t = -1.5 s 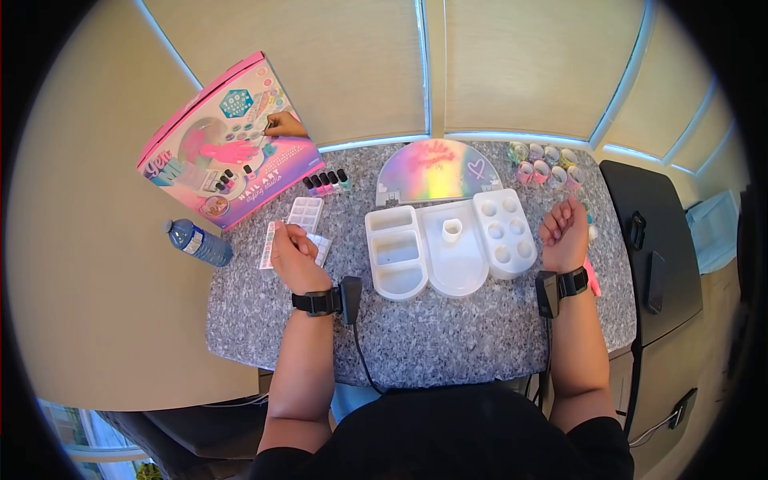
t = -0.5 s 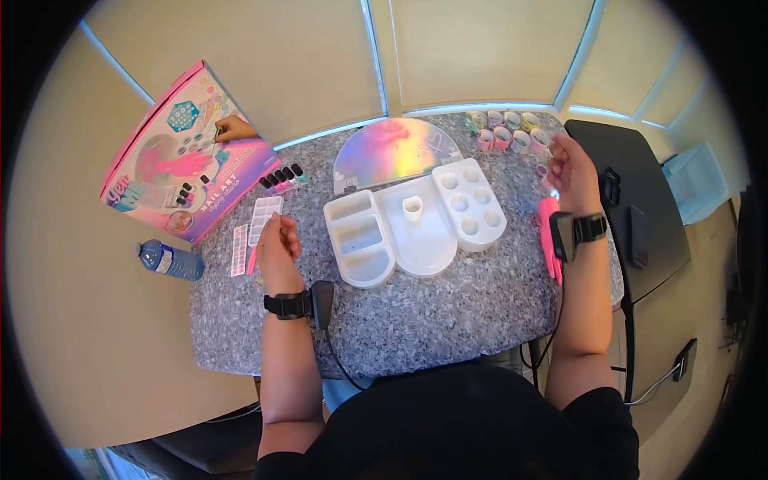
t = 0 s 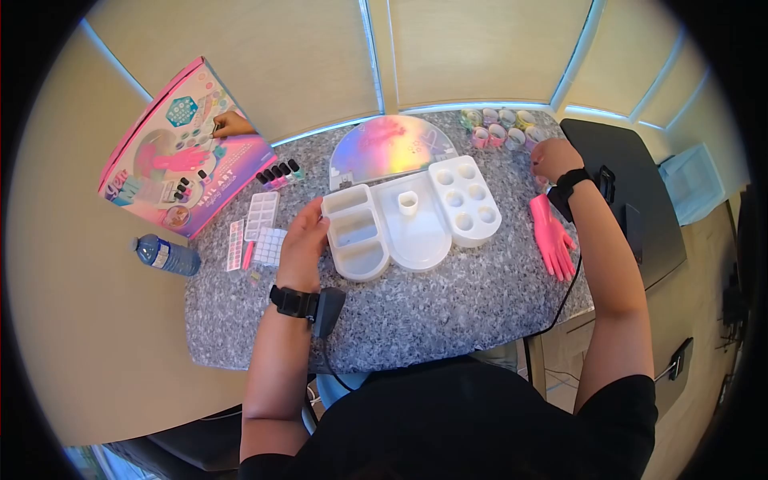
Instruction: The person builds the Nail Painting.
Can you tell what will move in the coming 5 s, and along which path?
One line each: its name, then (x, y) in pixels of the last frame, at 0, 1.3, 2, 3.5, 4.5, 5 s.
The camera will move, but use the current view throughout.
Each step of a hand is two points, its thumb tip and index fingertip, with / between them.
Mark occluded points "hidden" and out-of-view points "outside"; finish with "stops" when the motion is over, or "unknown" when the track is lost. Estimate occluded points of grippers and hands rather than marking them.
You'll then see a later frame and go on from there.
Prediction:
blue glitter pot: hidden hidden hidden (553, 177) (508, 186) (484, 191)
left hand: (324, 215)/(322, 193) (360, 274)/(340, 220) (357, 268)/(340, 221) stops
right hand: (535, 167)/(535, 159) (536, 157)/(540, 147) (478, 179)/(474, 159) (467, 208)/(457, 195) (528, 173)/(530, 157) (483, 200)/(475, 176)

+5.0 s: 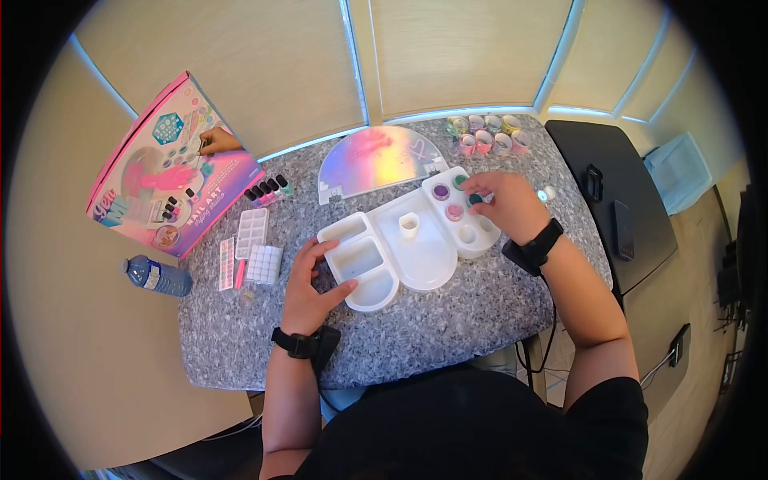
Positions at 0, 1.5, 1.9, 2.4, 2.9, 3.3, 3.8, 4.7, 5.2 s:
blue glitter pot: (475, 199) (482, 225) stops
silver glitter pot: (542, 196) (539, 198) (479, 234) (469, 252) stops
white glitter pot: (551, 192) (551, 192) (551, 192) (551, 192) (550, 189) (491, 218) (488, 221) (490, 245) hidden
left hand: (352, 283)/(332, 241) (352, 282)/(334, 242) (353, 282)/(335, 242) (354, 282)/(335, 241) (352, 282)/(332, 241) (353, 283)/(334, 242) (352, 282)/(333, 242) (232, 247)/(226, 236) (266, 218)/(245, 204)
right hand: (474, 208)/(465, 185) (533, 209)/(524, 190) (472, 242)/(474, 227) (489, 221)/(488, 203) (543, 194)/(544, 178) (496, 224)/(492, 207) (491, 230)/(487, 214) (494, 255)/(496, 238) (483, 285)/(480, 244)

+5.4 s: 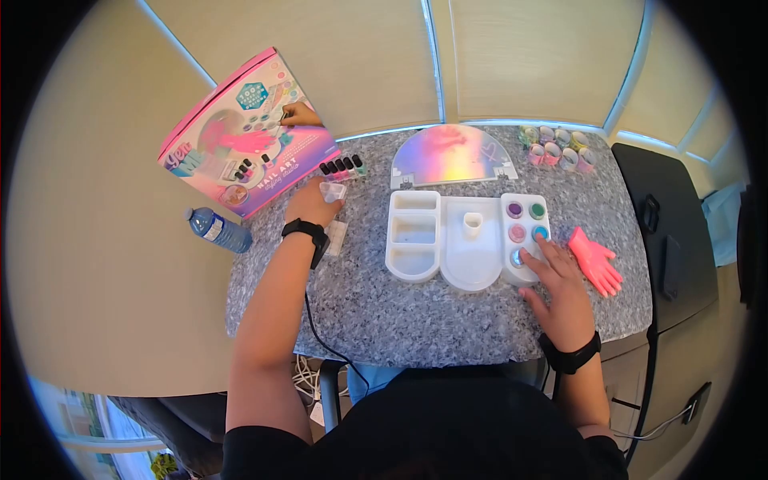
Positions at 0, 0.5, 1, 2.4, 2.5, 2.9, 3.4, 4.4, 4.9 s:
purple nail polish bottle: (325, 170) (324, 169) (316, 184) (398, 252) stops
hot pink nail polish bottle: (334, 169) (334, 169) (334, 169) (331, 169) (326, 175) (396, 236) (406, 253) stops
light pink nail polish bottle: (342, 167) (342, 167) (342, 167) (342, 167) (342, 167) (342, 167) (342, 167) (337, 172) (416, 254)
left hand: (340, 200)/(323, 178) (329, 172)/(313, 154) (318, 189)/(311, 179) (331, 177)/(320, 164) (327, 180)/(316, 170) (386, 240)/(383, 222) (406, 256)/(398, 247) (343, 182)/(330, 171) (419, 260)/(411, 248)

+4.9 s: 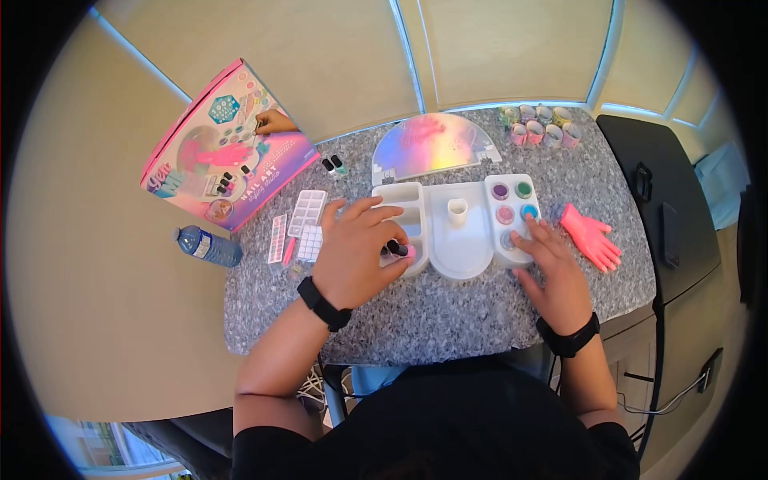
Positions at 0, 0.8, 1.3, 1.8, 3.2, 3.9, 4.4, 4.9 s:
pale nail polish bottle: (330, 167) (330, 167) (330, 167) (330, 167) (414, 242) (400, 238) stops
teal nail polish bottle: (338, 164) (338, 164) (338, 164) (338, 164) (338, 164) (341, 164) (397, 286) (399, 269)
left hand: (406, 255)/(396, 244) (402, 253)/(395, 241) (395, 261)/(395, 227) (335, 174)/(317, 150) (411, 253)/(410, 237) (348, 171)/(342, 163) (395, 294)/(392, 276) (396, 278)/(394, 264)

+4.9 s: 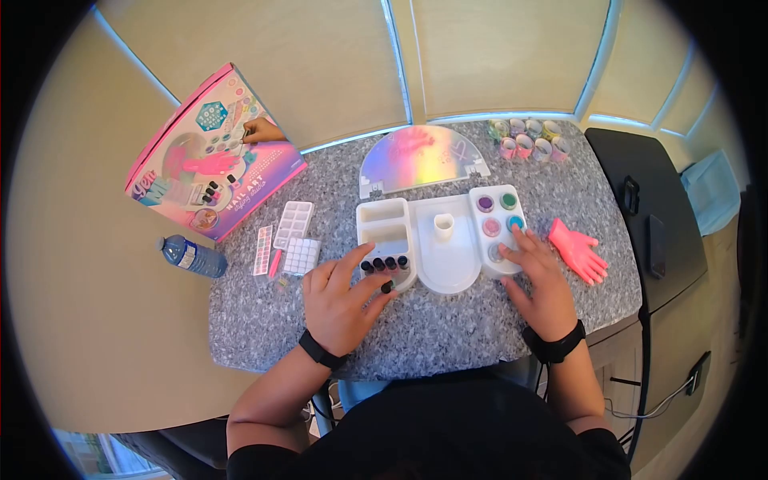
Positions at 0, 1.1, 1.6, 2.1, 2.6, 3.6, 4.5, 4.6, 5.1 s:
teal nail polish bottle: (388, 286) (372, 263) stops
green nail foil roll: (498, 130) (498, 130) (499, 131) (485, 117) (435, 313) (448, 326) (446, 325) (446, 326) (447, 334)
lilac nail foil roll: (517, 127) (517, 127) (506, 163) (485, 217) (450, 294) (459, 324) stops
left hand: (385, 293)/(382, 279) (382, 290)/(376, 274) (322, 310)/(320, 300) (299, 322)/(299, 314) (414, 320)/(414, 297) (437, 334)/(440, 310) (415, 333)/(416, 326) (416, 334)/(415, 326) (413, 351)/(405, 332)
right hand: (510, 280)/(504, 247) (501, 277)/(498, 238) (509, 136)/(503, 127) (501, 117)/(497, 118) (466, 320)/(447, 304) (475, 321)/(474, 313) (465, 343)/(468, 336) (466, 343)/(470, 335) (467, 353)/(471, 343)

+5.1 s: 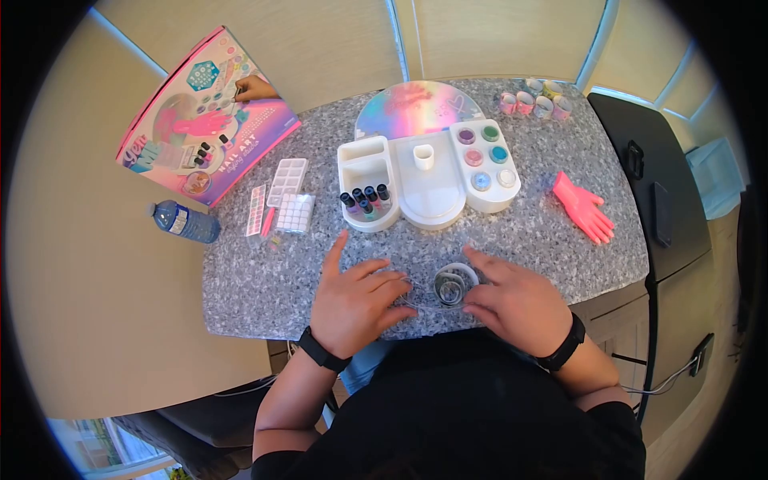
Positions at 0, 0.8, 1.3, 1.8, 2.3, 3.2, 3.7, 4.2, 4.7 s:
green nail foil roll: (449, 288) (429, 286) (425, 274) stops
lilac nail foil roll: (460, 276) (433, 285) (427, 273) stops
light blue nail foil roll: (534, 86) (534, 86) (534, 86) (516, 128) (488, 185) (429, 298) (422, 285) (428, 264) (432, 263)
gold nail foil roll: (552, 90) (552, 90) (552, 90) (532, 117) (499, 160) (498, 230) stops
left hand: (412, 308)/(404, 287) (435, 306)/(433, 248) (423, 292)/(426, 232) (370, 292)/(361, 246) (372, 283)/(373, 247) (399, 294)/(404, 284) (388, 274)/(388, 265) (393, 287)/(408, 264) (406, 279)/(412, 254)
right hand: (471, 309)/(475, 298) (456, 311)/(457, 300) (532, 168)/(532, 153) (553, 97)/(538, 89) (523, 197)/(514, 192) (473, 297)/(463, 288) (454, 285)/(456, 275) (449, 300)/(454, 285) (455, 291)/(454, 279)

